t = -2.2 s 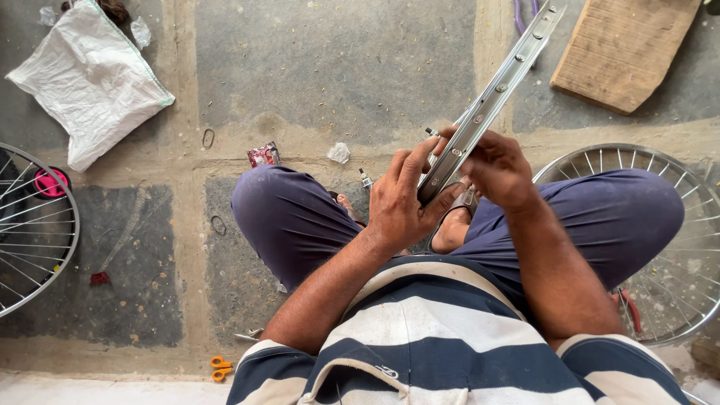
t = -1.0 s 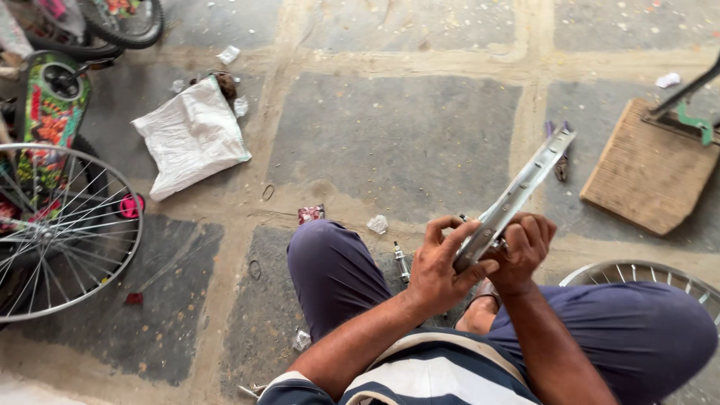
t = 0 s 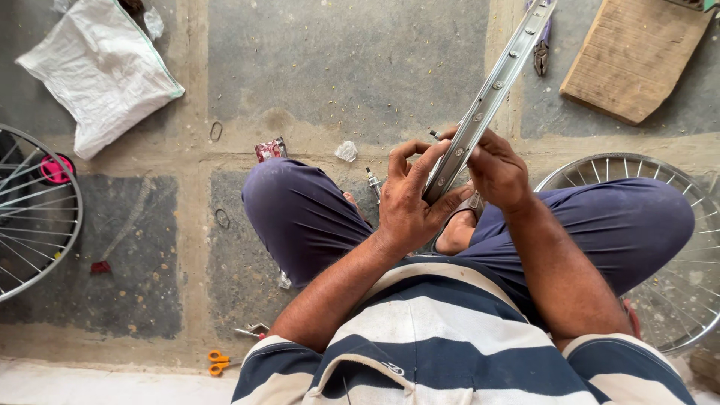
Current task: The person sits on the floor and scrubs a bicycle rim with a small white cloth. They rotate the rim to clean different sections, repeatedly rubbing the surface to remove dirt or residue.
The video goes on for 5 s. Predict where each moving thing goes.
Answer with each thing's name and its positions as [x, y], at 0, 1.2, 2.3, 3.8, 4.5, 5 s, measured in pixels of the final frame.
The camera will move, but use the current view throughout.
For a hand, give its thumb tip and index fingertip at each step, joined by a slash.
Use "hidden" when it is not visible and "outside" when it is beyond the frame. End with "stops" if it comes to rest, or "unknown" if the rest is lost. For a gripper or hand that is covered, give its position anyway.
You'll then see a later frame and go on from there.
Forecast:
silver spoked bicycle rim: [485, 104] [494, 102] [467, 134] [474, 153] [484, 139] [485, 136]
left hand: [469, 193]/[443, 142] [469, 189]/[451, 116] [448, 121]/[477, 106] [470, 131]/[495, 143] [475, 134]/[498, 143] [438, 130]/[495, 129]
right hand: [469, 152]/[454, 134] [489, 129]/[474, 113] [474, 137]/[490, 117] [478, 162]/[473, 120] [491, 163]/[486, 126] [469, 143]/[482, 110]

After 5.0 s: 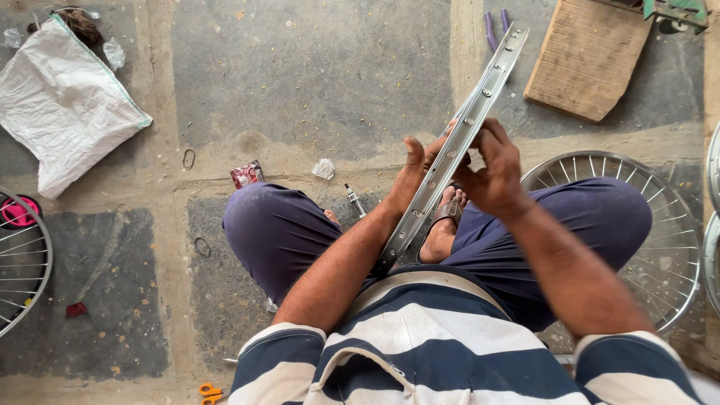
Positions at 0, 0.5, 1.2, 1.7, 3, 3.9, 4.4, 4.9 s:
silver spoked bicycle rim: [456, 146] [455, 156] [459, 147] [458, 143] [469, 129] [431, 130] [433, 127] [437, 122]
small round metal spoke wrench: hidden hidden hidden hidden hidden [470, 138] [454, 153] [440, 166]
left hand: [412, 143]/[464, 138] [433, 165]/[458, 161] [411, 148]/[454, 149] [467, 180]/[451, 108] [436, 232]/[419, 178] [414, 204]/[389, 153] [415, 201]/[397, 150] [422, 205]/[396, 155]
right hand: [442, 154]/[450, 122] [444, 173]/[450, 143] [436, 147]/[457, 139] [460, 169]/[457, 154] [478, 137]/[479, 124] [483, 147]/[479, 135] [432, 169]/[431, 157] [419, 174]/[420, 148]

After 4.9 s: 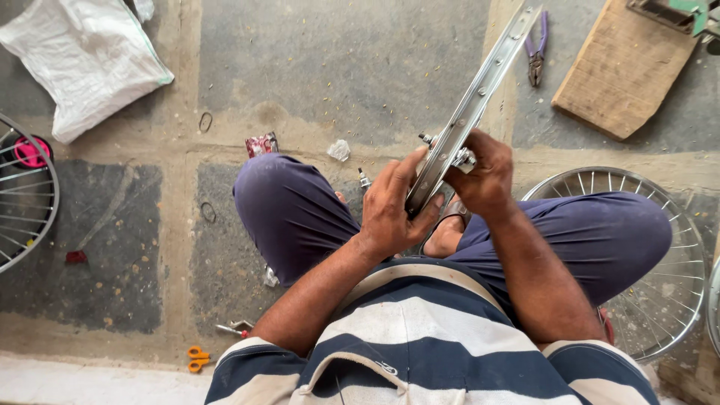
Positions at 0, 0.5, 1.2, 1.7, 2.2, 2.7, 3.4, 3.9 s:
silver spoked bicycle rim: [467, 113] [460, 125] [492, 118] [490, 119] [474, 127] [459, 108] [461, 124] [471, 82]
small round metal spoke wrench: [464, 160] [475, 146] hidden hidden [541, 115] [478, 136] hidden hidden
left hand: [441, 197]/[421, 143] [443, 187]/[437, 113] [447, 209]/[446, 148] [451, 209]/[437, 148] [434, 209]/[421, 166] [421, 198]/[408, 143] [442, 192]/[425, 144] [443, 177]/[424, 124]
right hand: [440, 166]/[445, 139] [477, 157]/[478, 143] [483, 145]/[472, 113] [453, 140]/[486, 147] [550, 129]/[551, 121] [489, 147]/[491, 137] [465, 148]/[456, 118] [456, 120]/[462, 101]

